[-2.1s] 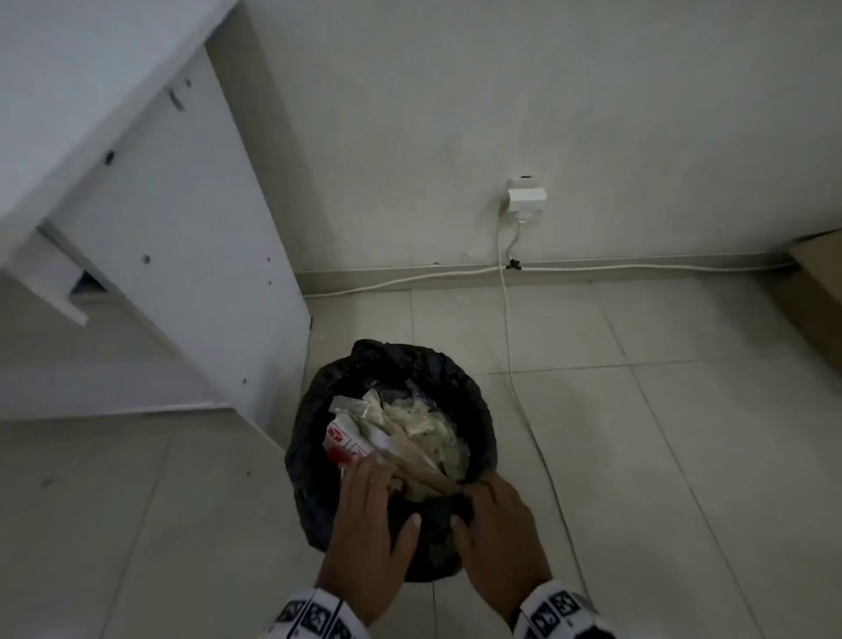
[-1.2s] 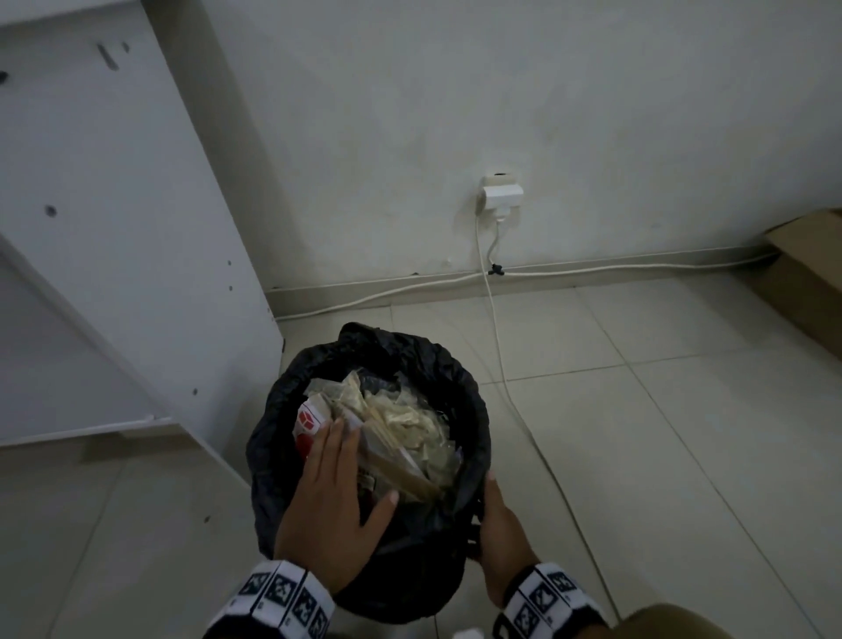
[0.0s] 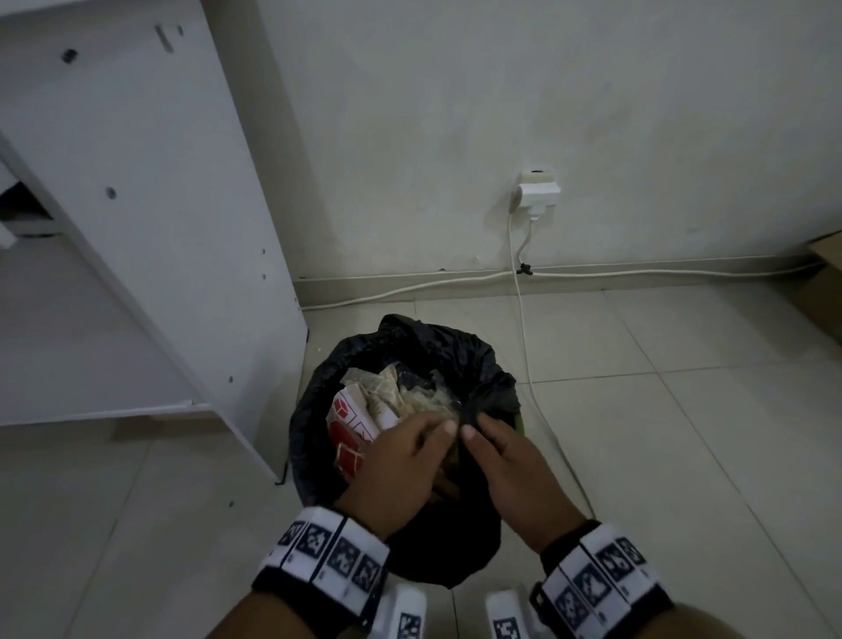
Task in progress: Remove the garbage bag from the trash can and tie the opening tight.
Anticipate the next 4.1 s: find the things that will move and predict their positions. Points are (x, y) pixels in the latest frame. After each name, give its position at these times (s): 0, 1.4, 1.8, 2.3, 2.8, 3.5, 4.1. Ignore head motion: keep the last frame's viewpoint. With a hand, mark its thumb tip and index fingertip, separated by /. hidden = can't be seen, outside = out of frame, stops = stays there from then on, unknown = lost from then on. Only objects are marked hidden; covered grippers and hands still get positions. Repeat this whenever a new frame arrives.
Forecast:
black garbage bag with red drawstring: (404, 445) (406, 453) (413, 463) (400, 475) (410, 478) (411, 486) (406, 489)
left hand: (453, 421)/(460, 428) (386, 405)/(387, 397) (437, 433)/(429, 441) (389, 447)/(376, 425) (369, 433)/(357, 452) (312, 441)/(314, 454) (288, 448)/(276, 476)
right hand: (470, 425)/(454, 434) (425, 403)/(411, 383) (457, 367)/(444, 416) (396, 456)/(392, 486) (494, 472)/(500, 461) (483, 406)/(500, 414) (433, 398)/(436, 408)

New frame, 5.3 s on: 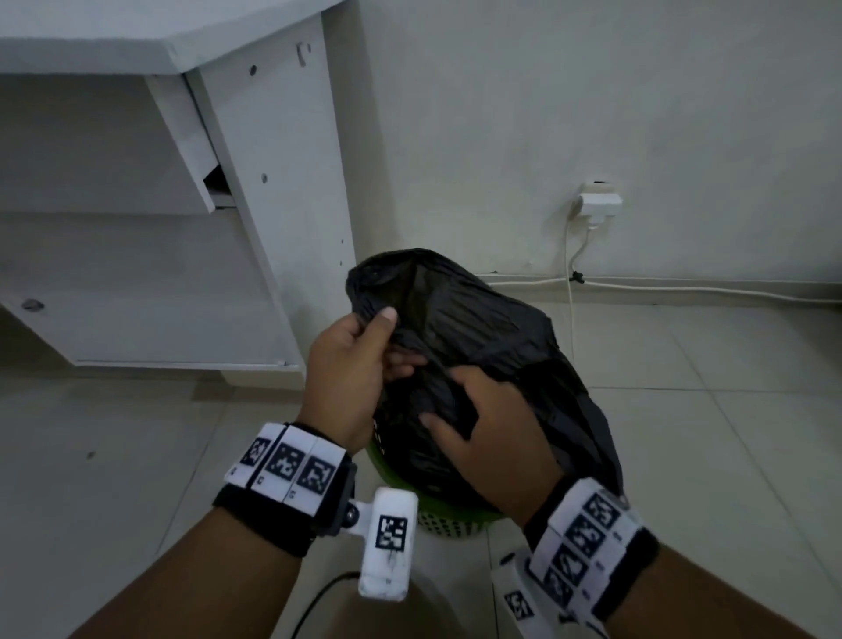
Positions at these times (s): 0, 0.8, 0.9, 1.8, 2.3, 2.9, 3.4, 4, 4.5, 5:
black garbage bag with red drawstring: (471, 375) (464, 405) (458, 404) (471, 406) (488, 408) (505, 410) (512, 415) (533, 394) (518, 414) (495, 417)
left hand: (388, 310)/(402, 324) (427, 333)/(420, 340) (391, 325)/(383, 337) (428, 323)/(381, 363) (497, 313)/(483, 344) (520, 311)/(527, 336) (532, 292)/(554, 314) (603, 257)/(576, 227) (550, 280)/(547, 318) (516, 304)/(534, 304)
right hand: (423, 415)/(436, 386) (513, 360)/(494, 335) (539, 359)/(528, 342) (577, 323)/(577, 323) (593, 308)/(583, 290) (575, 305)/(580, 323) (556, 317)/(538, 302) (585, 264)/(578, 258) (580, 292)/(581, 307) (590, 285)/(580, 303)

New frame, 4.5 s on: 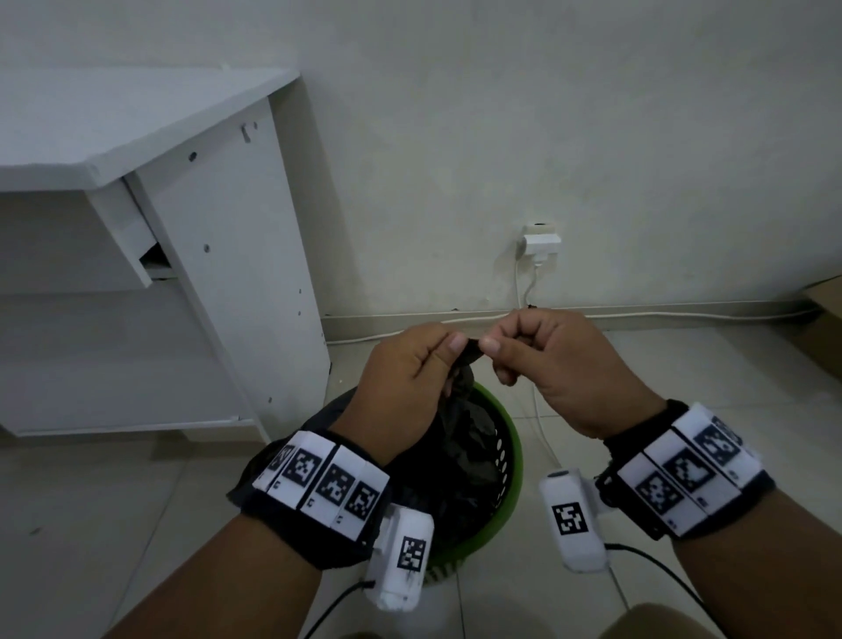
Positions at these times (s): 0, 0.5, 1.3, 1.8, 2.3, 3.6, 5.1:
black garbage bag with red drawstring: (437, 458) (422, 462) (406, 472) (409, 474) (407, 474) (411, 472) (384, 475)
left hand: (458, 333)/(462, 366) (434, 355)/(453, 353) (422, 438)/(408, 446) (440, 437)/(430, 442) (433, 442)/(424, 444) (432, 422)/(427, 426) (336, 401)/(345, 377)
right hand: (484, 343)/(487, 356) (500, 334)/(492, 350) (478, 425)/(490, 432) (472, 441)/(472, 444) (483, 420)/(503, 449) (500, 427)/(506, 439) (349, 419)/(342, 393)

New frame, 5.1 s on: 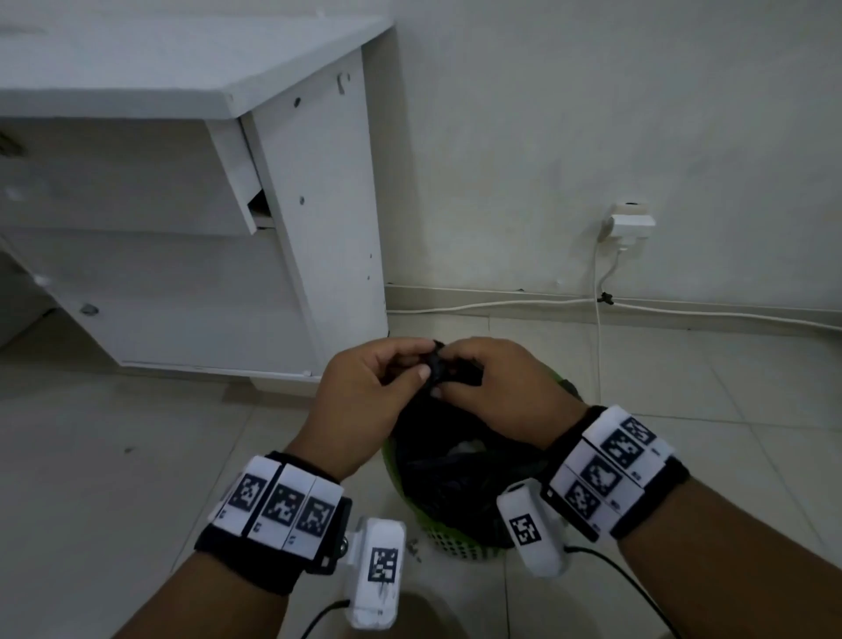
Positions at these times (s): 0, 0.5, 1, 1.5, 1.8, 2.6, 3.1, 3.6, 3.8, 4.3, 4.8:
black garbage bag with red drawstring: (467, 451) (462, 443) (461, 441) (476, 447) (478, 449) (483, 452) (485, 457) (485, 449) (483, 447) (488, 445) (496, 445)
left hand: (422, 369)/(435, 344) (404, 370)/(413, 351) (419, 336)/(407, 317) (371, 315)/(378, 304) (447, 386)/(429, 402) (414, 386)/(418, 382) (482, 388)/(472, 397) (465, 406)/(451, 421) (457, 400)/(438, 417) (451, 381)/(440, 402) (440, 368)/(431, 392)
right hand: (433, 389)/(426, 361) (409, 397)/(417, 339) (433, 380)/(397, 329) (430, 369)/(421, 382) (467, 389)/(465, 392) (481, 411)/(497, 411) (469, 415)/(478, 406) (484, 421)/(481, 422) (491, 418)/(490, 417) (523, 431)/(522, 393) (541, 450)/(569, 390)

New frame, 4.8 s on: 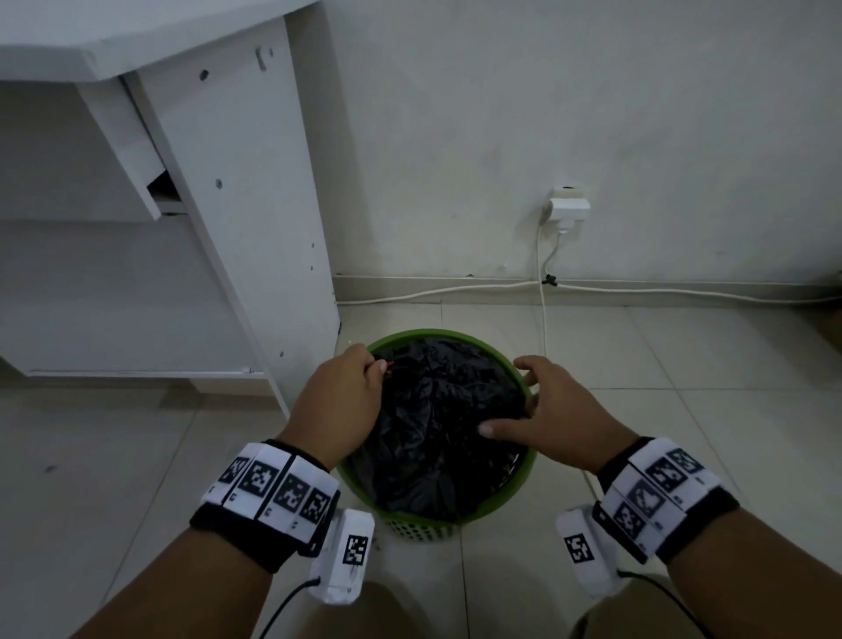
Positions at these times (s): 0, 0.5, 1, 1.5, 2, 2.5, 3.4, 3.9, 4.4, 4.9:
black garbage bag with red drawstring: (438, 427) (441, 427) (443, 426) (438, 436) (444, 434) (443, 428) (447, 402) (452, 395) (450, 395) (437, 406)
left hand: (380, 355)/(371, 380) (377, 348)/(369, 381) (375, 346)/(368, 379) (416, 323)/(439, 353) (470, 366)/(453, 403) (446, 378)/(443, 383) (436, 316)/(448, 336) (445, 304)/(452, 322) (448, 306)/(430, 328) (404, 369)/(379, 385)
right hand: (481, 428)/(508, 368) (523, 384)/(517, 392) (513, 386)/(519, 408) (427, 408)/(415, 409) (465, 371)/(464, 383) (459, 327)/(453, 350) (443, 347)/(444, 320) (472, 314)/(466, 334) (497, 274)/(466, 293) (494, 313)/(513, 342)

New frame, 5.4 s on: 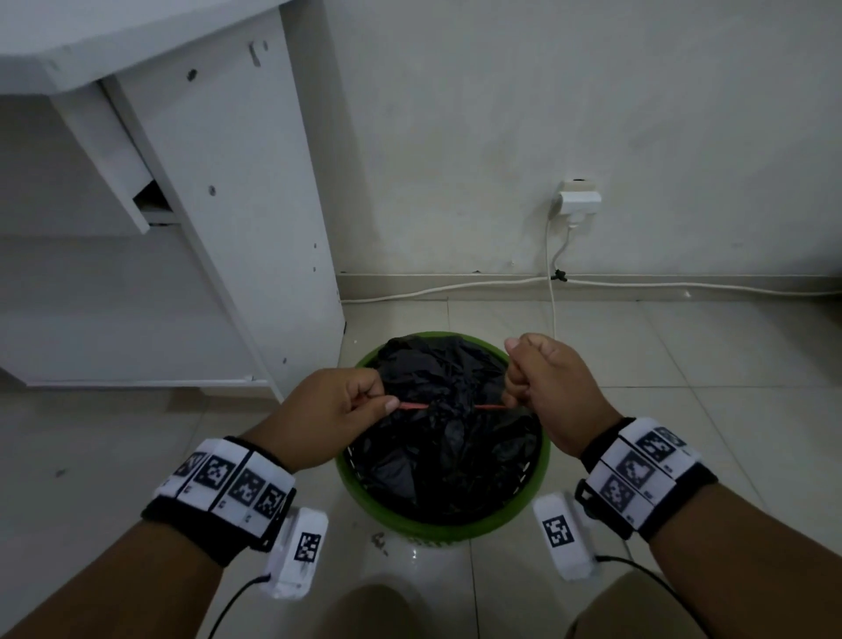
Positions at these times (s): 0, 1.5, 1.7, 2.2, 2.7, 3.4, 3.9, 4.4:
black garbage bag with red drawstring: (445, 430) (434, 442) (434, 441) (442, 440) (435, 439) (442, 453) (443, 456) (436, 450)
left hand: (397, 399)/(369, 417) (430, 376)/(445, 398) (436, 380)/(449, 389) (457, 402)/(452, 378) (437, 367)/(444, 386) (422, 391)/(422, 381) (433, 423)/(428, 407) (439, 384)/(446, 428)
right hand: (510, 340)/(529, 370) (438, 367)/(437, 360) (420, 437)/(430, 366) (447, 371)/(431, 392) (441, 422)/(433, 373) (430, 470)/(427, 381) (452, 419)/(444, 404) (403, 431)/(417, 400)

